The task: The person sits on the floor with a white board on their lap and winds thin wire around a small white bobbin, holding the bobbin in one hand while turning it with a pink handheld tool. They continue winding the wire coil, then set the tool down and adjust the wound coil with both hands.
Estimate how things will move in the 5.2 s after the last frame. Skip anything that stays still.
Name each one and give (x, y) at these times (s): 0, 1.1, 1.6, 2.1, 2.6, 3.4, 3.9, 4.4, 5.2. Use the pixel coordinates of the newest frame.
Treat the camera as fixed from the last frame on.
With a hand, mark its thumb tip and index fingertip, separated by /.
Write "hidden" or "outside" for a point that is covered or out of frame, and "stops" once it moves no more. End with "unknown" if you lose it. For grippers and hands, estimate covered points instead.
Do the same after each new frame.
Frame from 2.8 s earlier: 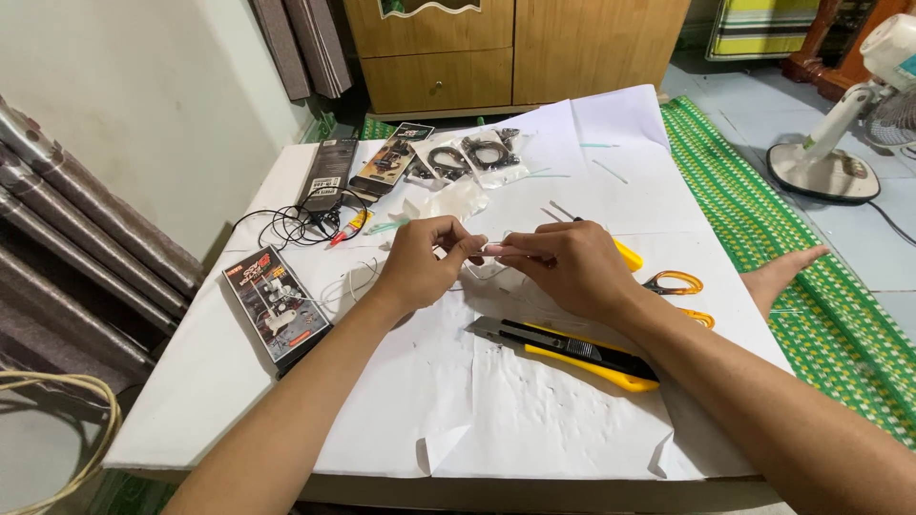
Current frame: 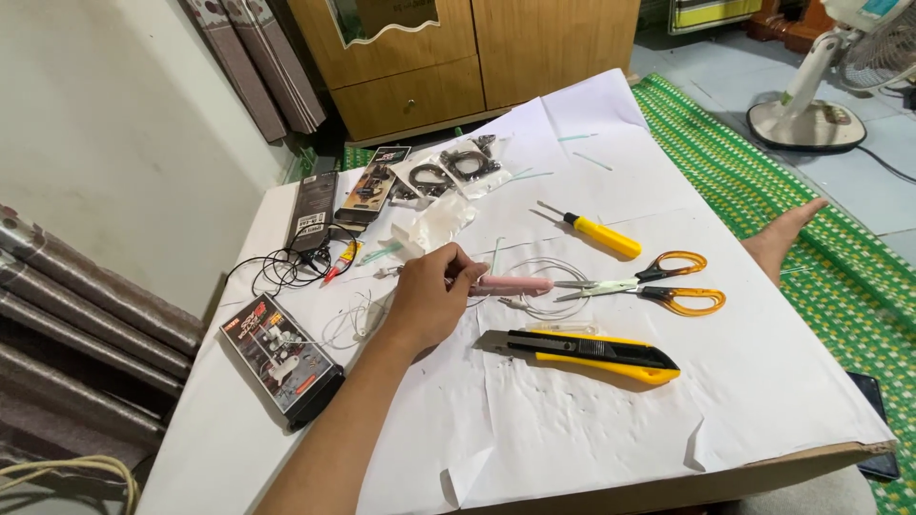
pink handheld tool: (512, 285) (506, 288) (481, 284) (479, 270) (480, 267) (488, 267) (490, 266) (488, 264) (497, 266)
white wired earphones: (479, 296) (477, 307) (463, 300) (451, 295) (455, 292) stops
left hand: (483, 270)/(474, 279) (476, 272)/(469, 277) (468, 267)/(461, 281) (467, 247)/(463, 272) (476, 256)/(465, 276) (478, 255)/(467, 274) (478, 255)/(470, 274) (475, 253)/(467, 275) (455, 243)/(447, 261)

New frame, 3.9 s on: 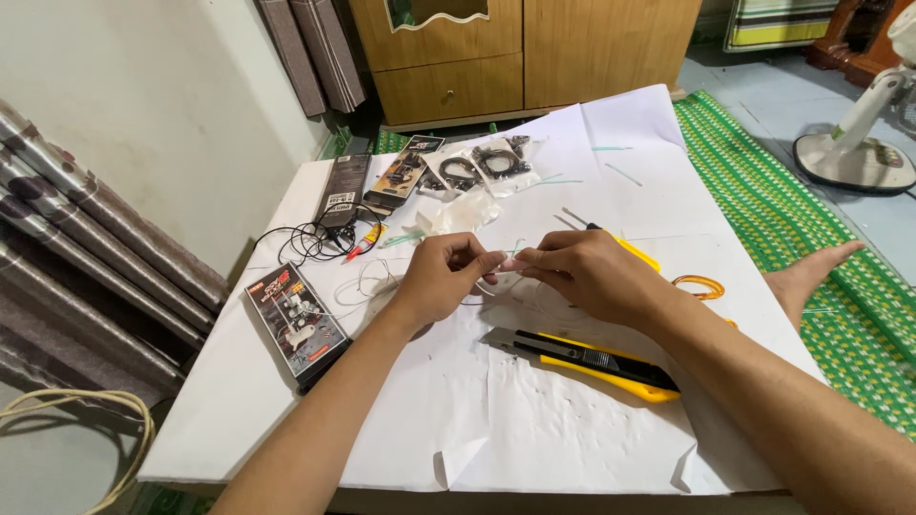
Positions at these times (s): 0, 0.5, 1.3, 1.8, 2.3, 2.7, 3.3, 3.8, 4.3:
pink handheld tool: (515, 265) (514, 263) (522, 265) (554, 267) (549, 271) (568, 240) (548, 255) stops
white wired earphones: (485, 285) (483, 286) (484, 284) (450, 286) (445, 295) (445, 295) (427, 305) (488, 306) (449, 324)
black printed box with red label: (296, 326) (296, 326) (296, 326) (296, 326) (296, 326) (296, 326) (296, 326) (314, 318) (292, 320)
left hand: (504, 253)/(494, 270) (502, 251)/(491, 271) (484, 239)/(474, 255) (397, 253)/(384, 264) (341, 242)/(348, 269) (354, 253)/(375, 279) (329, 234)/(360, 266) (480, 263)/(506, 302) (272, 252)/(306, 279)
right hand: (522, 272)/(515, 267) (525, 269)/(520, 266) (527, 273)/(523, 260) (568, 258)/(566, 239) (557, 278)/(553, 260) (575, 244)/(576, 230) (521, 313)/(520, 284) (499, 333)/(507, 317) (509, 311)/(525, 318)

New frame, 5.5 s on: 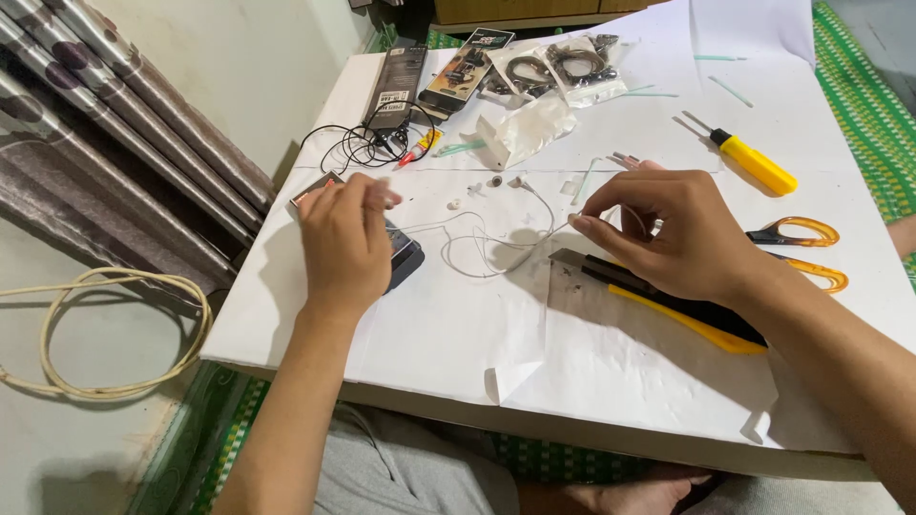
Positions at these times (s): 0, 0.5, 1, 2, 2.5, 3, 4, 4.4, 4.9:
white wired earphones: (501, 246) (503, 251) (499, 254) (510, 260) (528, 271) (522, 278) (523, 285) (537, 272) (523, 260)
yellow and black utility knife: (666, 302) (666, 302) (666, 302) (666, 302) (666, 302) (666, 302) (728, 302) (762, 297) (762, 297)
small round earbud cap: (495, 182) (495, 182) (495, 182) (495, 182) (495, 182) (495, 182) (495, 182) (547, 178) (621, 172)
left hand: (384, 181)/(393, 204) (460, 202)/(451, 202) (444, 211)/(454, 200) (513, 200)/(522, 191) (538, 200)/(546, 196) (556, 216)/(552, 218) (548, 240)/(556, 240) (547, 236)/(564, 228) (556, 177)/(556, 150)
right hand: (589, 219)/(582, 221) (608, 193)/(599, 192) (613, 235)/(612, 235) (604, 254)/(620, 234) (588, 260)/(605, 235) (602, 267)/(592, 223) (726, 310)/(729, 263) (596, 228)/(602, 220) (630, 189)/(629, 170)

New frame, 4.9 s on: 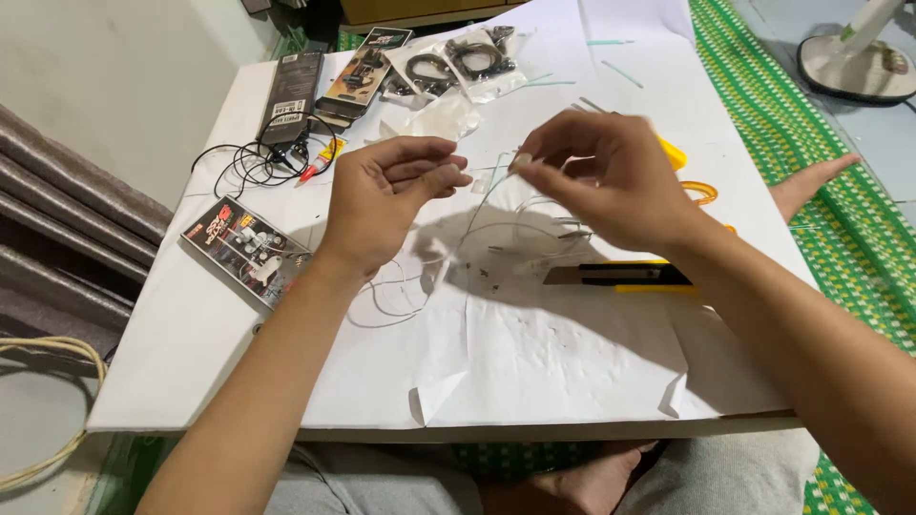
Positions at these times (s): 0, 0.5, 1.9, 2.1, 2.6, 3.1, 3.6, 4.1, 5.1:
white wired earphones: (437, 266) (447, 256) (447, 281) (447, 280) (452, 277) (448, 286) (444, 287) (446, 274) (435, 270)
small round earbud cap: (518, 163) (494, 211) (496, 214) (493, 215) (494, 224) (492, 238) (492, 229) (483, 210) (488, 219)
left hand: (456, 176)/(453, 148) (451, 188)/(456, 167) (476, 212)/(485, 176) (472, 213)/(482, 173) (479, 225)/(489, 188) (483, 233)/(489, 225) (476, 236)/(483, 218) (477, 216)/(479, 177) (478, 230)/(471, 212)
right hand: (527, 180)/(524, 161) (504, 225)/(507, 212) (493, 232)/(512, 216) (497, 229)/(513, 221) (494, 243)/(503, 212) (487, 263)/(507, 241) (486, 248)/(520, 252) (491, 237)/(484, 234) (508, 226)/(491, 233)

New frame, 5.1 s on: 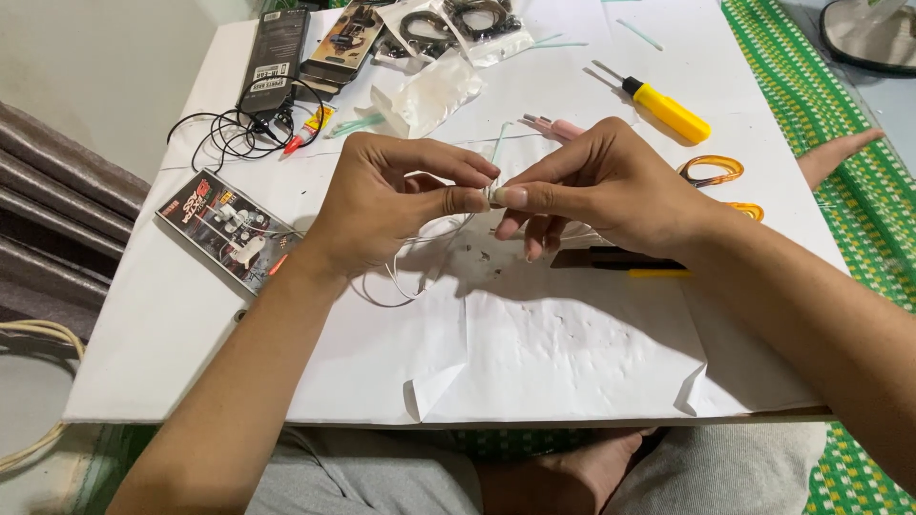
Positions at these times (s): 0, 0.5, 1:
left hand: (484, 207)/(477, 186) (490, 197)/(482, 189) (479, 181)/(483, 179)
right hand: (517, 203)/(498, 210) (511, 199)/(500, 199) (511, 194)/(498, 190)

